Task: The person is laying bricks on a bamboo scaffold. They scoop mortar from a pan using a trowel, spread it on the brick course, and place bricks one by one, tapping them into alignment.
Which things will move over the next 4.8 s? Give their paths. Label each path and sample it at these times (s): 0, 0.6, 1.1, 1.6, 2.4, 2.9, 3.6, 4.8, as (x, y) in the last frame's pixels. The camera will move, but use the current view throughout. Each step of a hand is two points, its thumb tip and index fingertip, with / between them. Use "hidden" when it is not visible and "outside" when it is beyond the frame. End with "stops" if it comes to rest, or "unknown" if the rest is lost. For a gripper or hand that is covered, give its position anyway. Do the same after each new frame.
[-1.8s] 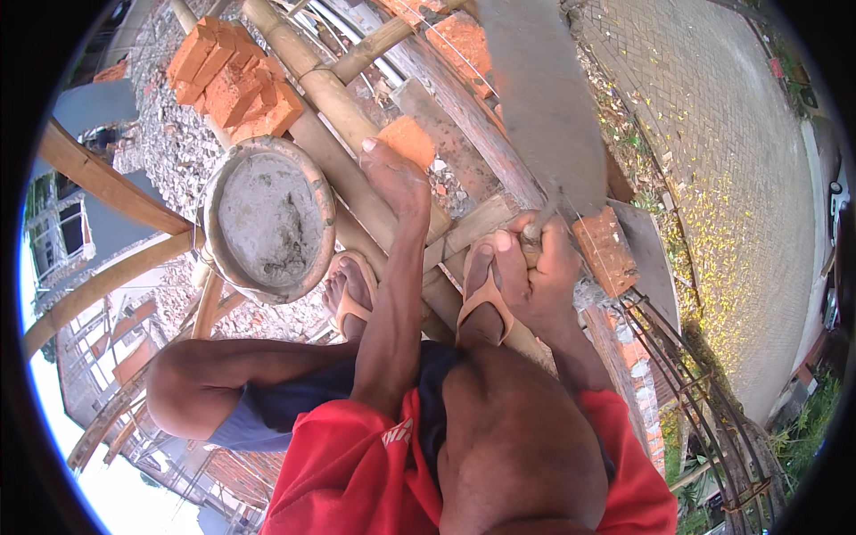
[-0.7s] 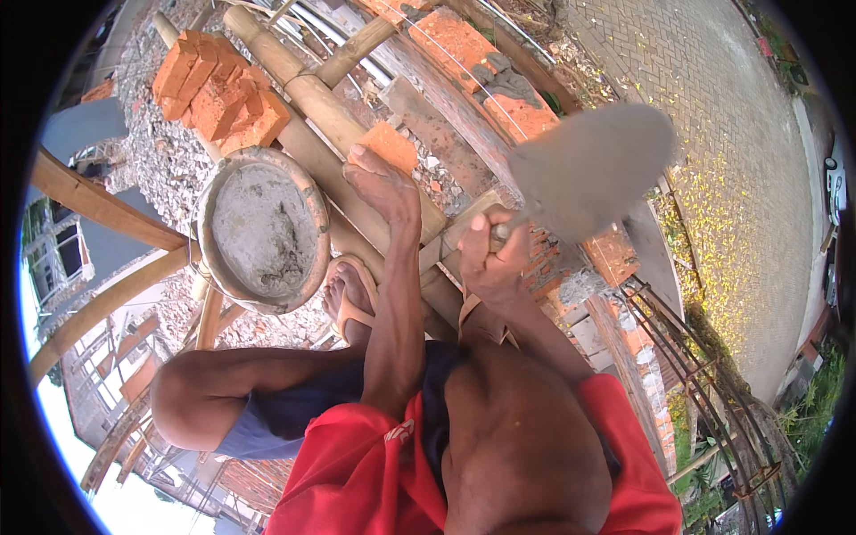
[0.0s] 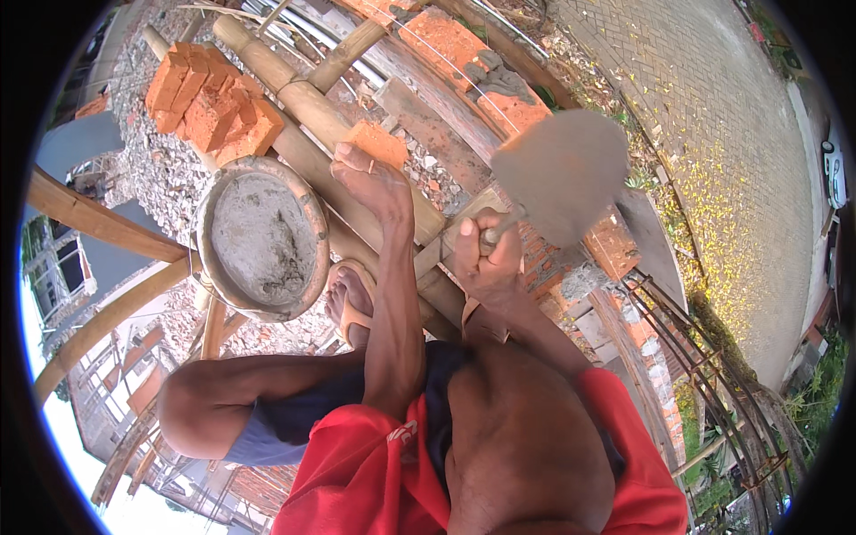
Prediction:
steel trowel with wooden handle: (551, 185) (483, 96) (449, 71) (438, 130) (500, 89) (566, 165) (519, 295) (696, 252)
small cut brick piece: (376, 146) (403, 168) (405, 159) (388, 146) (421, 170) (528, 216) (561, 183) (562, 182)
left hand: (340, 145)/(368, 157) (376, 154)/(413, 144) (355, 154)/(396, 133) (349, 134)/(366, 148) (353, 136)/(417, 139) (508, 228)/(508, 208) (545, 199)/(534, 189) (550, 195)/(543, 189)
right hand: (450, 216)/(465, 215) (442, 207)/(471, 175) (406, 168)/(448, 148) (455, 217)/(477, 202) (466, 220)/(507, 172) (512, 255)/(554, 218) (507, 331)/(531, 323) (638, 202)/(634, 193)

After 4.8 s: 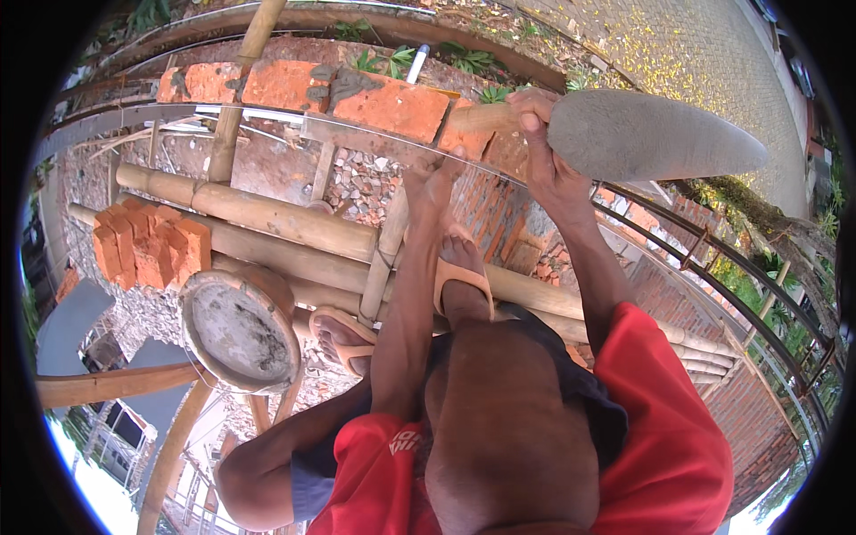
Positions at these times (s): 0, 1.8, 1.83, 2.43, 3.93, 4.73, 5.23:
steel trowel with wooden handle: (622, 134) (597, 178) (562, 182) (497, 236) (477, 191) (530, 128) (217, 273)
round mortar bucket: (239, 329) (239, 329) (239, 329) (239, 329) (239, 329) (239, 329) (268, 297)
left hand: (461, 152)/(451, 150) (415, 144)/(404, 133) (421, 143)/(412, 130) (461, 136)/(464, 104) (467, 132)/(465, 95) (326, 303)/(335, 278) (230, 366)/(238, 344)
right hand: (524, 118)/(516, 111) (571, 254)/(562, 227) (569, 264)/(561, 237) (537, 266)/(546, 257) (505, 225)/(519, 226) (571, 188)/(581, 177) (264, 255)/(244, 243)

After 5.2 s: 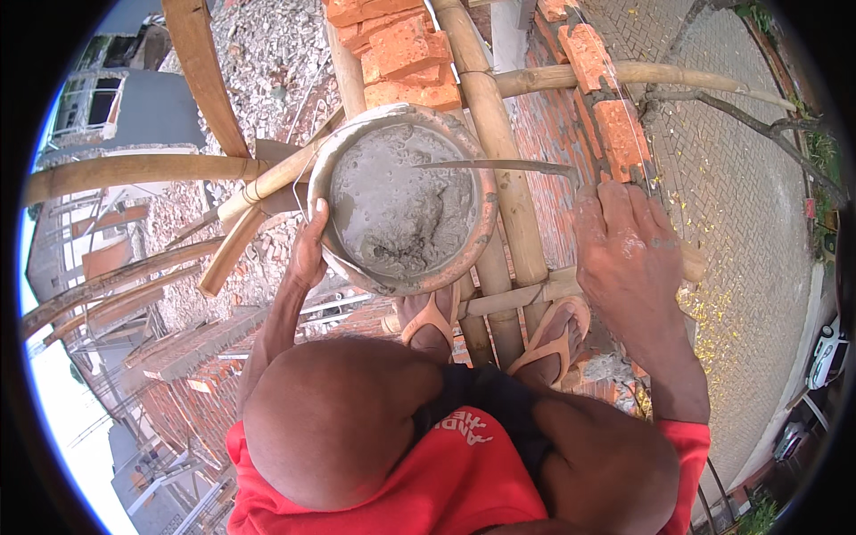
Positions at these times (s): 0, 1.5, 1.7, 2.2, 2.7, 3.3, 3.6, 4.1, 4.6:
steel trowel with wooden handle: (515, 166) (454, 199) (442, 182) (455, 201) (448, 224) (621, 116) (637, 80) (590, 30) (649, 29)
round mortar bucket: (404, 198) (409, 204) (409, 200) (409, 195) (403, 199) (376, 182) stops
left hand: (312, 196)/(328, 189) (305, 208)/(341, 196) (308, 204)/(344, 189) (315, 194)/(350, 181) (305, 200)/(335, 194) (413, 5)/(435, 26) (524, 10)/(538, 19) outside outside/(557, 1)
right hand: (586, 229)/(593, 206) (505, 241)/(517, 232) (508, 222)/(508, 194) (488, 252)/(509, 263) (503, 269)/(513, 280) (658, 173)/(648, 199) (651, 110)/(649, 132) (600, 87)/(609, 78) (683, 79)/(687, 77)

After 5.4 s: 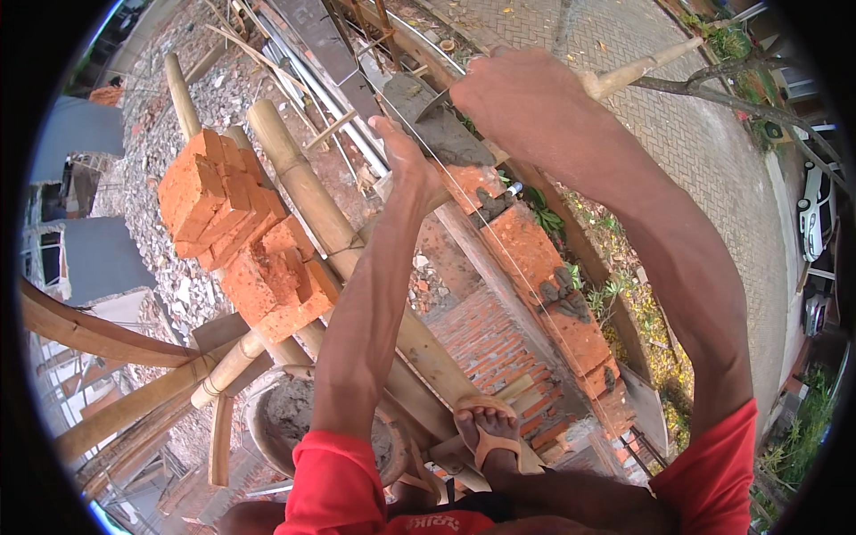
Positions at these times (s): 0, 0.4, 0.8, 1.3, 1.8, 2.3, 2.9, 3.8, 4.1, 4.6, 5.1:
steel trowel with wooden handle: (435, 104) (467, 95) (496, 158) (500, 174) (525, 137) (513, 118) (547, 230) (395, 98) (438, 154) (439, 202) (384, 399)
round mortar bucket: (292, 423) (292, 423) (292, 423) (292, 423) (292, 423) (292, 423) (292, 423) (292, 423) (292, 423) (318, 439) (333, 442)
left hand: (373, 115)/(410, 104) (371, 109)/(403, 89) (387, 116)/(412, 97) (397, 130)/(418, 108) (408, 142)/(405, 125) (407, 142)/(408, 123) (382, 141)/(387, 131) (200, 480)/(217, 449) (227, 465)/(246, 439) (252, 436)/(279, 407) (271, 445)/(295, 410)
right hand: (495, 107)/(500, 107) (520, 153)/(520, 130) (548, 230)/(547, 196) (547, 250)/(548, 214) (544, 200)/(552, 203) (504, 106)/(504, 134) (589, 241)/(588, 265) (417, 80)/(434, 75) (467, 125)/(476, 116) (599, 310)/(612, 242) (471, 434)/(468, 416)

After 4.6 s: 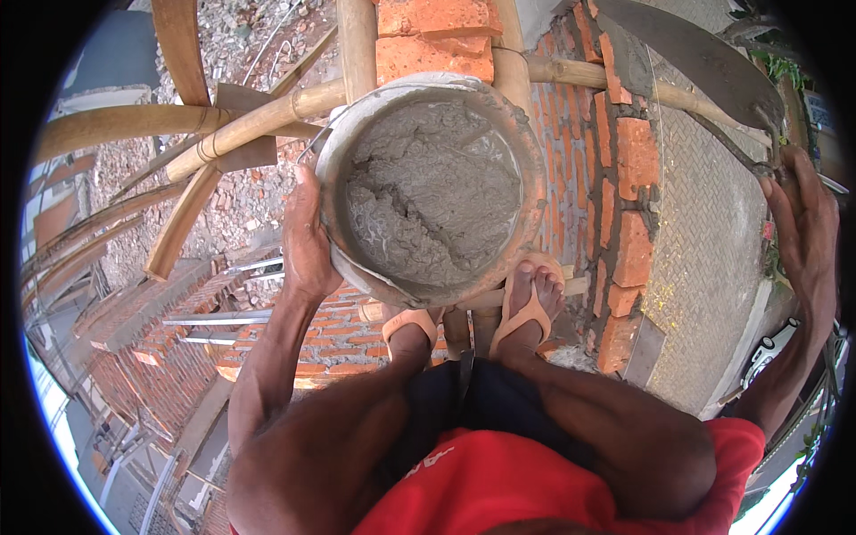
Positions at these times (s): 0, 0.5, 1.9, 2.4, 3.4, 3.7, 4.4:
steel trowel with wooden handle: (709, 74) (514, 191) (641, 203) (677, 165) (675, 168) (675, 227) (676, 168)
round mortar bucket: (431, 190) (453, 198) (421, 198) stops
left hand: (296, 168)/(346, 155) (352, 170)/(385, 156) (273, 156)/(282, 128) (606, 65)/(589, 62) (626, 109)/(623, 103) (636, 142)/(627, 128) (632, 144)/(613, 133)
right hand: (767, 172)/(776, 150) (598, 258)/(606, 236) (656, 275)/(644, 299) (671, 203)/(665, 218) (690, 203)/(691, 231) (690, 260)/(685, 284) (682, 170)/(672, 182)

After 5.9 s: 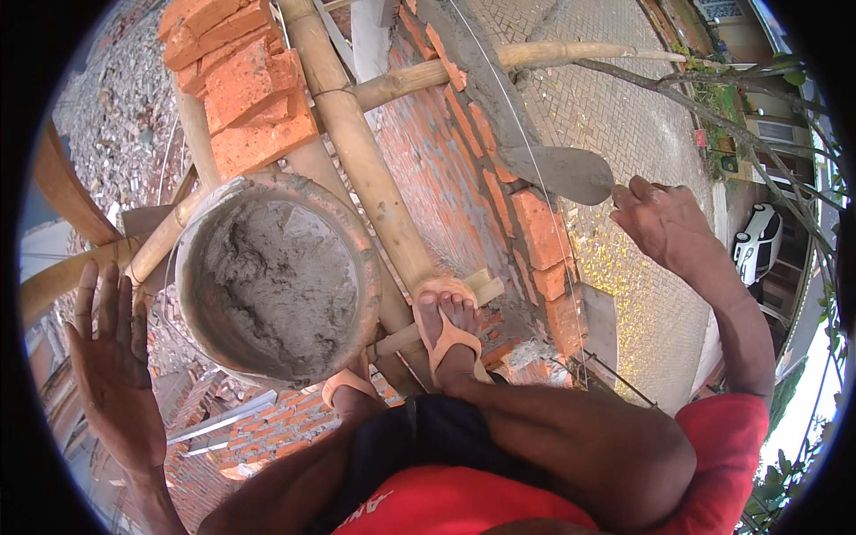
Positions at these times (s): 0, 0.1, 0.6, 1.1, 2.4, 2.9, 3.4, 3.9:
steel trowel with wooden handle: (568, 174) (545, 156) outside (308, 269) (310, 282) stops
broken red brick: (251, 83) (251, 83) (251, 83) (251, 83) (251, 83) (251, 83) (235, 80) (202, 18)
red half brick: hidden hidden hidden outside (200, 31) outside outside outside
left hand: (61, 331)/(89, 269) (83, 342)/(117, 284) (123, 231)/(153, 202) (236, 38)/outside outside (185, 70)/(172, 53) (243, 110)/(213, 61) (179, 54)/(154, 51)
right hand: (628, 214)/(630, 201) (601, 182)/(601, 174) outside (399, 303)/(397, 269) (209, 55)/(197, 14) (244, 9)/outside unknown

